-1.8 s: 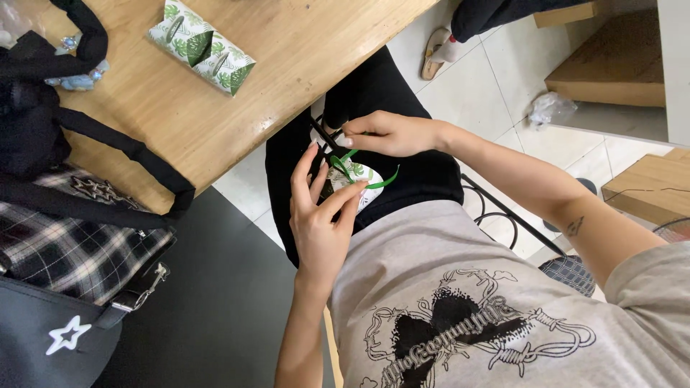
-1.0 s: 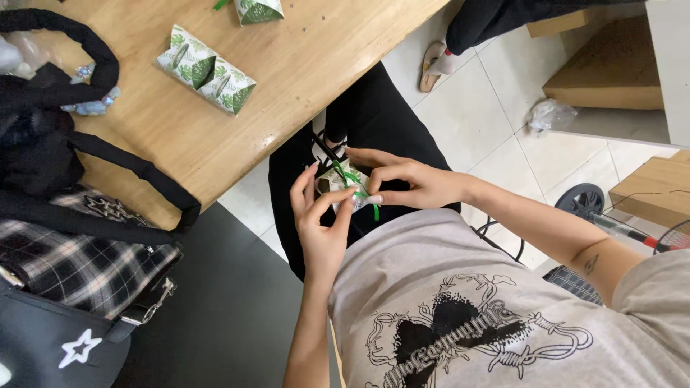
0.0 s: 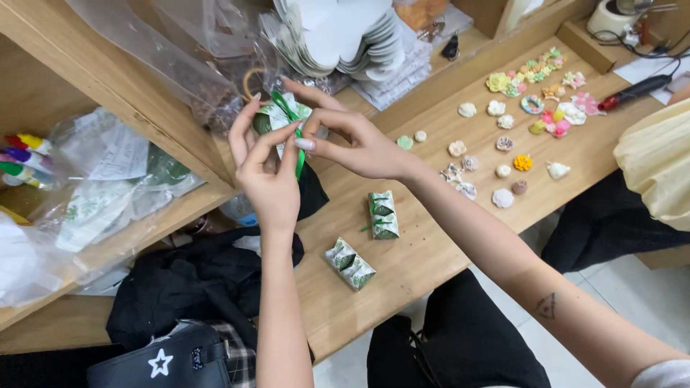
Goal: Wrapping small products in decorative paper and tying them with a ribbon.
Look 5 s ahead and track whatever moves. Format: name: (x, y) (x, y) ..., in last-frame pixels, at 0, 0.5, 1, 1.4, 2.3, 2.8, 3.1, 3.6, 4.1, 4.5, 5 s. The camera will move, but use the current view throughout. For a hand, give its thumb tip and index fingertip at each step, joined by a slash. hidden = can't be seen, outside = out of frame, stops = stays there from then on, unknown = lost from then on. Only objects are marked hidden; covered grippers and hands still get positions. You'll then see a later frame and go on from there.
leaf-print paper gift box: (281, 121) (291, 116) (293, 113) (291, 112) (293, 114) (292, 117) (291, 119) (299, 128) (293, 128) (292, 128) (289, 135)
green ribbon: (289, 114) (293, 111) (296, 106) (292, 105) (292, 111) (292, 114) (286, 110) (298, 125) (300, 128) (299, 132) (300, 136)
left hand: (298, 139)/(298, 125) (301, 129)/(303, 118) (298, 124)/(292, 110) (301, 134)/(306, 117) (300, 134)/(299, 124) (300, 140)/(299, 131) (299, 146)/(300, 131) (293, 144)/(294, 135) (293, 161)/(300, 153) (298, 159)/(302, 153) (298, 167)/(301, 164)
right hand: (306, 149)/(314, 151) (317, 143)/(325, 140) (324, 137)/(327, 140) (323, 142)/(328, 145) (317, 120)/(319, 120) (321, 134)/(309, 111) (314, 140)/(299, 119) (316, 144)/(308, 125) (322, 139)/(317, 132) (318, 141)/(309, 123) (320, 146)/(321, 140)

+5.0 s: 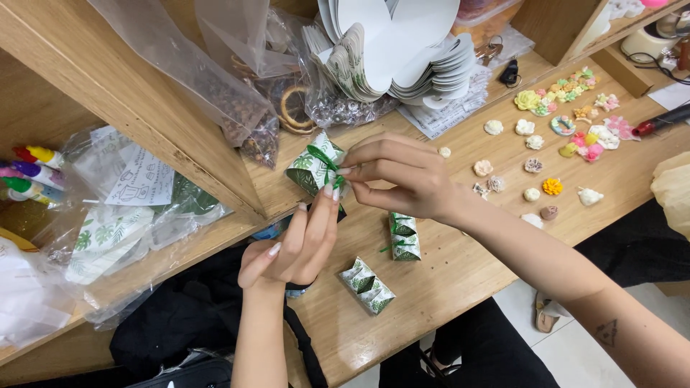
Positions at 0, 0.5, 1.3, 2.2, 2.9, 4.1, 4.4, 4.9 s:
leaf-print paper gift box: (317, 166) (329, 164) (339, 165) (360, 169) (347, 155) (351, 169) (357, 157) (362, 156)
green ribbon: (329, 167) (337, 164) (337, 163) (354, 156) (342, 159) (347, 166) (349, 150) (359, 139)
left hand: (325, 203)/(328, 198) (319, 202)/(326, 194) (308, 196)/(312, 194) (320, 220)/(310, 203) (343, 177)/(353, 175) (359, 185)/(350, 186) (343, 178)/(340, 181) (346, 186)/(345, 189)
right hand: (352, 181)/(355, 176) (369, 158)/(371, 151) (370, 151)/(373, 143) (408, 139)/(386, 132) (383, 204)/(373, 172) (339, 165)/(327, 155) (364, 153)/(361, 140) (374, 126)/(365, 115)

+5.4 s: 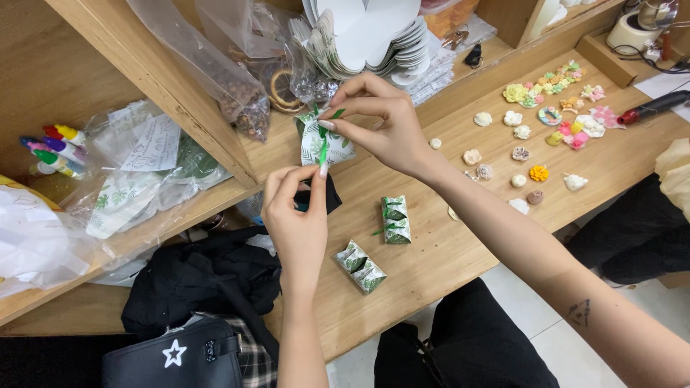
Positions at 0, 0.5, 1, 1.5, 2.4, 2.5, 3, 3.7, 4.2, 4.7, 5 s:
green ribbon: (323, 130) (317, 127) (308, 131) (314, 127) (318, 123) (319, 122) (314, 113) (311, 103) (327, 100) (333, 105) (327, 103)
left hand: (319, 173)/(315, 167) (319, 161)/(324, 151) (307, 154)/(305, 138) (308, 146)/(301, 128) (315, 128)/(313, 119) (317, 128)/(315, 119) (308, 146)/(292, 103) (316, 132)/(276, 91) (322, 97)/(317, 91) (328, 95)/(335, 91) (333, 103)/(337, 92)
right hand: (332, 125)/(325, 115) (330, 135)/(323, 125) (334, 148)/(322, 126) (333, 118)/(322, 100) (341, 129)/(341, 106) (342, 128)/(345, 102) (345, 121)/(350, 104) (336, 101)/(340, 85) (350, 103)/(354, 82) (351, 111)/(355, 89) (350, 112)/(359, 89)

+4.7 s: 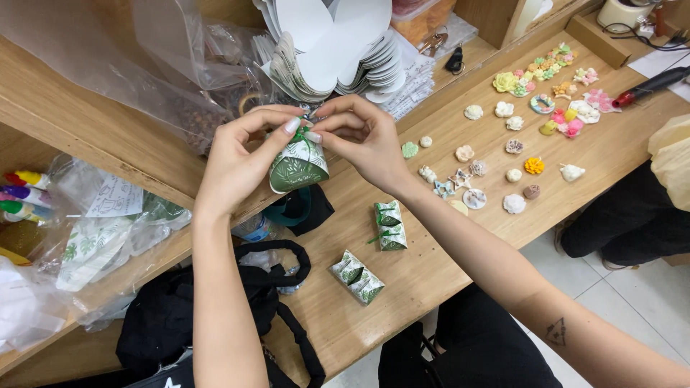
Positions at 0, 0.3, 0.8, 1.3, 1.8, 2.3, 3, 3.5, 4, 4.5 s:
leaf-print paper gift box: (299, 161) (297, 161) (301, 162) (300, 165) (299, 170) (301, 166) (408, 348) (438, 384) outside outside
green ribbon: (301, 133) (295, 131) (302, 131) (301, 138) (296, 141) (295, 142) (402, 324) (425, 365) (441, 373) (446, 383)
left hand: (293, 125)/(301, 119) (299, 131)/(303, 119) (295, 126)/(300, 116) (292, 122)/(296, 116) (287, 125)/(286, 125) (278, 128)/(277, 130) (387, 321)/(389, 317) (409, 353)/(409, 353) (427, 365)/(424, 366) (432, 371)/(432, 371)
right hand: (320, 135)/(321, 114) (319, 137)/(325, 113) (317, 162)/(322, 126) (318, 142)/(326, 140) (314, 144)/(318, 140) (319, 143)/(324, 138) (424, 310)/(421, 313) (440, 351)/(442, 353) (449, 356)/(457, 358) (462, 378)/(468, 378)

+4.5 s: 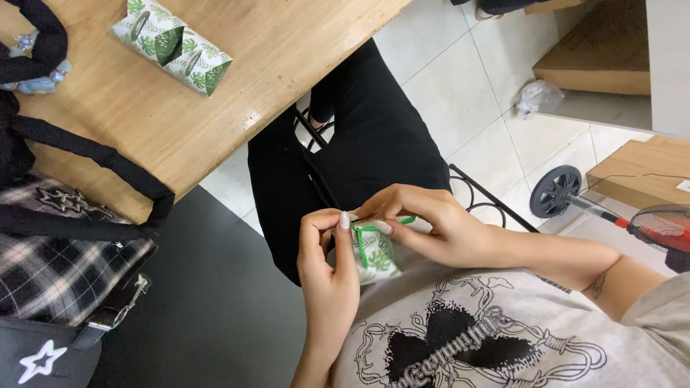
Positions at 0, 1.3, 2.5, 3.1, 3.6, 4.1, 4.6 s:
leaf-print paper gift box: (373, 254) (347, 266) (346, 267) (345, 270) (347, 271) (347, 267) (368, 256)
green ribbon: (361, 233) (320, 243) (321, 248) (320, 251) (334, 249) (327, 256) (360, 240)
left hand: (344, 223)/(344, 222) (330, 216)/(329, 220) (317, 209)/(316, 195) (301, 229)/(305, 234) (319, 240)/(317, 249) (345, 272)/(314, 249) (382, 275)/(331, 231)
right hand: (382, 225)/(389, 224) (356, 219)/(358, 212) (345, 234)/(330, 225) (349, 246)/(348, 232) (366, 248)/(354, 238) (364, 240)/(360, 226) (360, 208)/(354, 202)

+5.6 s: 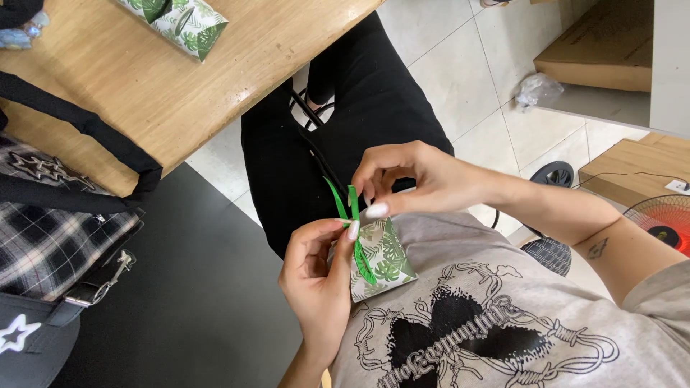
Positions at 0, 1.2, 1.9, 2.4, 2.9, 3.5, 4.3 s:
leaf-print paper gift box: (379, 258) (377, 268) (360, 221) (368, 231) (356, 231) (361, 232) (365, 231)
green ribbon: (355, 232) (355, 255) (356, 223) (371, 235) (363, 235) (365, 232) (360, 229)
left hand: (350, 234)/(339, 223) (329, 261)/(321, 258) (329, 225)/(323, 219) (344, 240)/(337, 241) (340, 256)/(329, 255) (357, 240)/(358, 227) (352, 234)/(347, 227)
right hand: (374, 210)/(360, 199) (383, 221)/(387, 220) (372, 187)/(364, 184) (381, 200)/(387, 197) (373, 201)/(381, 200) stops

